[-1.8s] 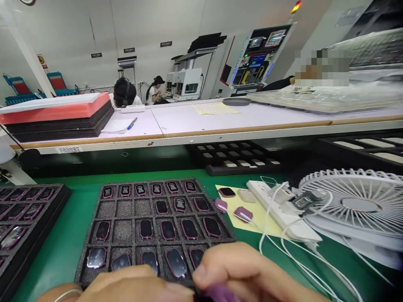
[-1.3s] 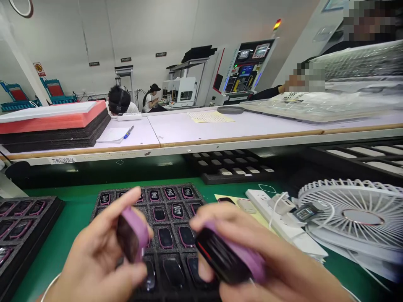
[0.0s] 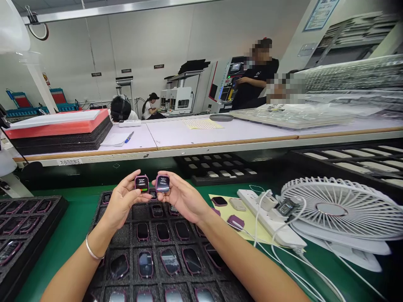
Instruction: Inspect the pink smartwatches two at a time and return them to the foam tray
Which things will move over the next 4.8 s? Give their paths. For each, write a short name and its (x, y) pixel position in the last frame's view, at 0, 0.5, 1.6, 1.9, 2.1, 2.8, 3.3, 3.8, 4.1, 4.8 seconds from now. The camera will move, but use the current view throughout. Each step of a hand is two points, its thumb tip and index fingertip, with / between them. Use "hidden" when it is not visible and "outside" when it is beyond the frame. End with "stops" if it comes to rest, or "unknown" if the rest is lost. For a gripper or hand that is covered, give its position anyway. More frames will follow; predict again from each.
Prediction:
pink smartwatch: (142, 183) (134, 173) (125, 140) (126, 142) (126, 144) (126, 144) (134, 185) (139, 204) (139, 203) (128, 140)
pink smartwatch: (163, 183) (156, 173) (145, 138) (147, 141) (146, 143) (146, 143) (151, 184) (155, 201) (155, 200) (146, 138)
left hand: (143, 188)/(140, 170) (134, 179)/(133, 161) (133, 150)/(124, 123) (136, 153)/(125, 125) (136, 154)/(126, 127) (137, 155)/(126, 128) (138, 195)/(134, 169) (139, 208)/(140, 190) (138, 208)/(140, 189) (131, 148)/(126, 127)
right hand: (168, 175)/(159, 174) (156, 181)/(151, 166) (147, 153)/(141, 127) (151, 156)/(143, 130) (151, 158)/(143, 131) (147, 155)/(141, 131) (153, 197)/(145, 173) (150, 207)/(148, 192) (153, 208)/(149, 190) (147, 145)/(143, 128)

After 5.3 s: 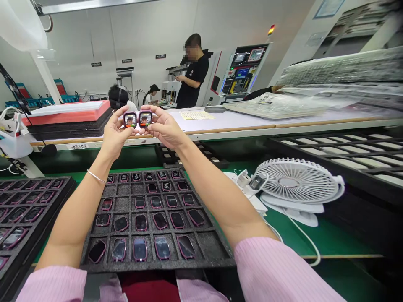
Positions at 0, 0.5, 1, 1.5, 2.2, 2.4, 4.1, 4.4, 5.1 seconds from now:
pink smartwatch: (130, 120) (138, 157) (137, 178) (140, 182) (140, 182) (139, 182) (120, 172) (134, 182) (113, 188)
pink smartwatch: (145, 118) (151, 157) (149, 177) (152, 181) (151, 181) (150, 181) (154, 163) (151, 181) (130, 186)
left hand: (138, 129)/(130, 107) (144, 164)/(138, 146) (143, 180)/(140, 172) (143, 182)/(141, 174) (140, 184)/(140, 175) (142, 182)/(140, 175) (105, 173)/(115, 161) (133, 181)/(135, 175) (117, 193)/(116, 180)
right hand: (146, 128)/(142, 110) (153, 166)/(148, 148) (150, 180)/(146, 172) (151, 183)/(148, 175) (152, 187)/(147, 176) (152, 187)/(147, 175) (158, 158)/(149, 156) (147, 181)/(147, 177) (131, 192)/(127, 180)

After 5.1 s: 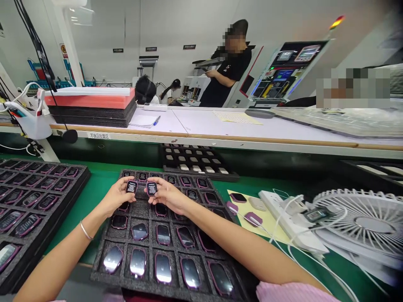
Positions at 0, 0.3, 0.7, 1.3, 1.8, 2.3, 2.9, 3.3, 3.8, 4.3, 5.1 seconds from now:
pink smartwatch: (152, 189) (143, 186) (142, 190) (142, 190) (142, 190) hidden hidden hidden hidden hidden hidden
pink smartwatch: (124, 205) (124, 205) (124, 205) (125, 204) (136, 193) (159, 185) (158, 188) stops
left hand: (137, 194)/(134, 178) (127, 190)/(127, 177) (131, 189)/(130, 174) (128, 201)/(121, 202) (134, 198)/(133, 195) (166, 191)/(163, 185) (164, 191)/(161, 181) (164, 191)/(161, 182) (162, 194)/(162, 184) stops
right hand: (153, 196)/(148, 181) (142, 194)/(138, 182) (156, 175)/(155, 168) (172, 197)/(174, 192) (173, 188)/(169, 186) (175, 192)/(167, 182) (178, 195)/(168, 184) stops

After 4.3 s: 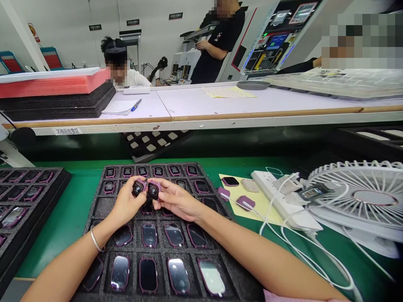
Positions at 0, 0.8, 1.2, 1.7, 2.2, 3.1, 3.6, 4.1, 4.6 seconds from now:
pink smartwatch: (138, 188) (138, 188) (138, 188) (139, 188) (140, 183) (144, 187) (144, 187) (144, 186) (146, 189)
pink smartwatch: (153, 190) (153, 191) (153, 191) (153, 190) (156, 183) (159, 185) stops
right hand: (159, 195)/(149, 181) (158, 195)/(149, 181) (158, 196)/(149, 181) (158, 195)/(149, 181) (160, 185)/(151, 174) (158, 189)/(154, 178) (158, 191)/(154, 178) (157, 195)/(155, 178) (158, 187)/(156, 179)

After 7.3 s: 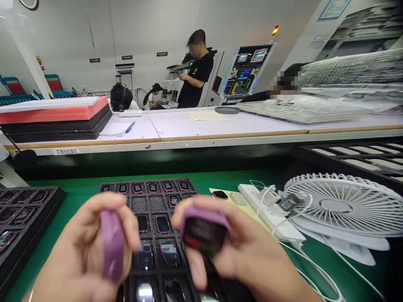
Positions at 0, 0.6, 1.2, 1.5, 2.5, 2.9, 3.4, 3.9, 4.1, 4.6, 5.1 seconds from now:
pink smartwatch: hidden (139, 179) (142, 179) (143, 181) (144, 182) (144, 182) (144, 182) (143, 183) (145, 182) (149, 187) (146, 176)
pink smartwatch: (204, 232) (163, 180) (162, 180) (164, 179) (162, 180) (162, 180) (162, 180) (162, 182) (162, 181) (167, 183) (164, 173)
right hand: (210, 253)/(181, 207) (164, 177)/(159, 171) (164, 183)/(159, 171) (164, 188)/(160, 170) (163, 189)/(159, 170) (163, 189)/(158, 170) (164, 191)/(159, 171) (162, 189)/(158, 172) (162, 190)/(159, 171) (163, 187)/(162, 174) (163, 173)/(159, 163)

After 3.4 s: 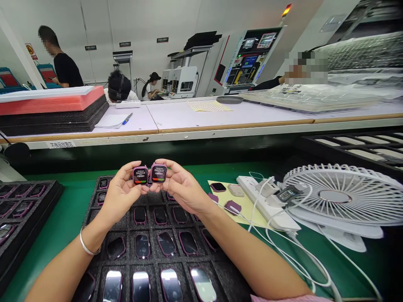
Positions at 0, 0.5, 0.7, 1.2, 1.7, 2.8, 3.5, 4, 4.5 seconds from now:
pink smartwatch: (140, 174) (139, 176) (141, 175) (145, 180) (142, 169) (132, 86) (135, 188) (139, 189) (139, 188)
pink smartwatch: (159, 173) (158, 174) (159, 174) (163, 175) (160, 165) (168, 75) (152, 186) stops
left hand: (146, 185)/(141, 164) (147, 184)/(141, 166) (146, 183)/(141, 164) (144, 182)/(146, 169) (141, 173)/(142, 157) (149, 100)/(132, 60) (144, 191)/(137, 174) (142, 191)/(140, 177) (141, 193)/(140, 177)
right hand: (160, 183)/(156, 163) (158, 182)/(154, 165) (158, 182)/(156, 163) (159, 180)/(158, 166) (159, 165)/(155, 155) (167, 96)/(162, 58) (153, 190)/(148, 175) stops

